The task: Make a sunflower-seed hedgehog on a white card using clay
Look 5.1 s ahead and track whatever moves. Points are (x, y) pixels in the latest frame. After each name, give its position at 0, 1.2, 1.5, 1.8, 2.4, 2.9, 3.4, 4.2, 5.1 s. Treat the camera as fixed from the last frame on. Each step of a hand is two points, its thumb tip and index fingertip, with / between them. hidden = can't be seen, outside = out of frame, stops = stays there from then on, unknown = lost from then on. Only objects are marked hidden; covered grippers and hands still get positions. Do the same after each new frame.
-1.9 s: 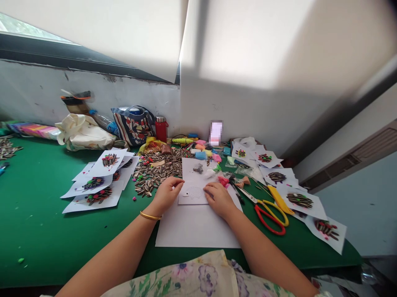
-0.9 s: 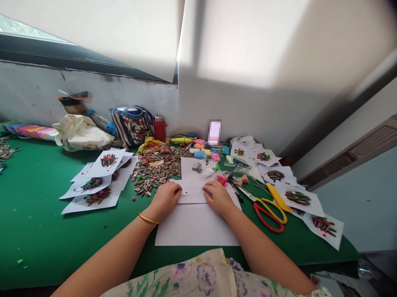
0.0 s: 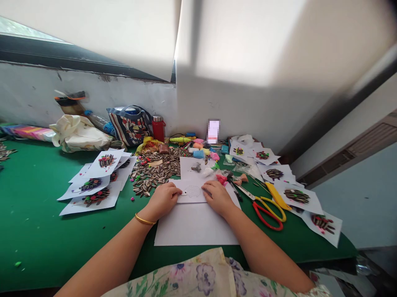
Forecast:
black clay in plastic wrap: (230, 178) (230, 178) (230, 178) (230, 178) (230, 178) hidden hidden (205, 189) (212, 185)
left hand: (177, 193)/(183, 193) (175, 194)/(183, 194) (177, 195)/(185, 194) (176, 194)/(184, 191) (184, 206)/(188, 185) (187, 205)/(190, 186) (190, 205)/(190, 183) (190, 194)/(192, 186) (181, 197)/(193, 195)
right hand: (205, 193)/(201, 189) (206, 193)/(201, 189) (206, 193)/(201, 189) (205, 193)/(201, 189) (213, 191)/(202, 188) (231, 174)/(226, 166) (233, 169)/(230, 169) (208, 188)/(205, 185) (216, 183)/(212, 180)

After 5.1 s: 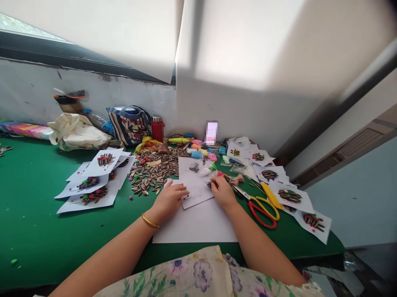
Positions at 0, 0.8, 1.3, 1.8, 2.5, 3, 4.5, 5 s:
grey clay in plastic wrap: (194, 167) (194, 167) (195, 166) (195, 187) (199, 184) (193, 176) stops
peach clay in plastic wrap: (236, 179) (236, 179) (236, 179) (236, 179) (236, 179) (235, 180) (194, 189) (197, 189)
left hand: (179, 196)/(191, 194) (181, 194)/(190, 189) (181, 194)/(190, 187) (189, 192)/(187, 184) (190, 180)/(190, 183) (184, 174)/(184, 170) (193, 190)/(191, 188) (191, 189)/(194, 190)
right hand: (213, 183)/(210, 180) (210, 176)/(208, 171) (195, 165)/(199, 165) (196, 190)/(193, 186) (197, 187)/(196, 183) (238, 180)/(237, 175) (200, 190)/(194, 187) (195, 194)/(193, 185)

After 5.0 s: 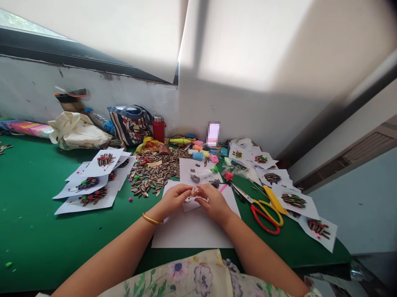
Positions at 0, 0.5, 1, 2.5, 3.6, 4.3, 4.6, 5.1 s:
left hand: (192, 192)/(195, 193) (191, 189)/(192, 193) (194, 195)/(196, 192) (194, 190)/(196, 190) (195, 191)/(197, 188) (197, 198)/(194, 195) (197, 195)/(194, 196) (196, 199)/(198, 195)
right hand: (197, 197)/(194, 188) (197, 194)/(194, 194) (200, 192)/(194, 193) (200, 192)/(195, 197) (195, 199)/(196, 188) (199, 195)/(193, 193) (204, 190)/(198, 191) (203, 191)/(200, 192)

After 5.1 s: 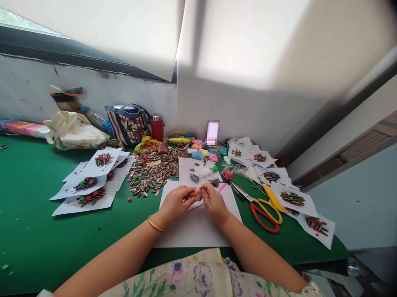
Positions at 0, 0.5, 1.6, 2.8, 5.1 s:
peach clay in plastic wrap: (198, 194) (200, 194) (200, 194) (196, 196) (226, 184)
left hand: (196, 198)/(197, 194) (193, 192)/(191, 191) (191, 190)/(190, 190) (193, 195)/(194, 197) unknown
right hand: (202, 191)/(199, 191) (204, 188)/(201, 188) (203, 189)/(200, 187) (197, 195)/(194, 192) (165, 231)/(160, 196)

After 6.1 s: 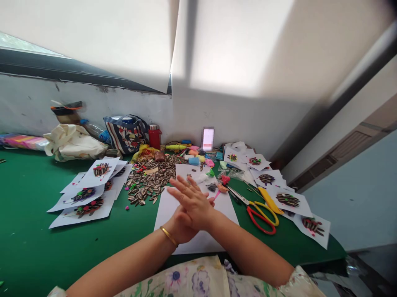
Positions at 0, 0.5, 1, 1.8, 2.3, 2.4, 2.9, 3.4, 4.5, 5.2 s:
small peach clay piece: hidden (189, 202) (193, 198) (193, 196) (192, 195) (192, 194) (194, 197) (191, 200) (197, 198) (196, 199)
left hand: (193, 188)/(200, 180) (179, 181)/(196, 183) (195, 197)/(197, 198) (193, 196)/(193, 196) (193, 196)/(193, 189) (193, 197)/(194, 192) (195, 199)/(197, 194) (193, 198)/(194, 200) (187, 192)/(187, 195) (189, 195)/(187, 198)

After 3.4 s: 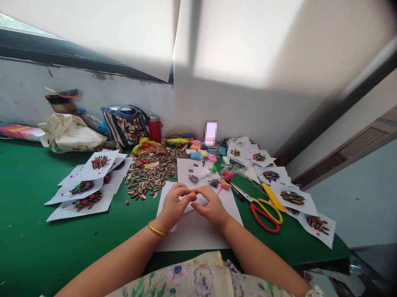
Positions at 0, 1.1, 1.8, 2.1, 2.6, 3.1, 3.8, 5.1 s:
left hand: (196, 194)/(196, 196) (189, 188)/(188, 191) (191, 190)/(189, 194) (190, 190)/(189, 194) (191, 190)/(190, 194) (192, 193)/(189, 195) (197, 195)/(198, 190) (198, 198)/(200, 190)
right hand: (191, 202)/(190, 195) (201, 194)/(198, 199) (200, 195)/(197, 200) (200, 195)/(197, 200) (200, 196)/(197, 200) (199, 196)/(197, 200) (195, 198)/(192, 197) (196, 197)/(192, 198)

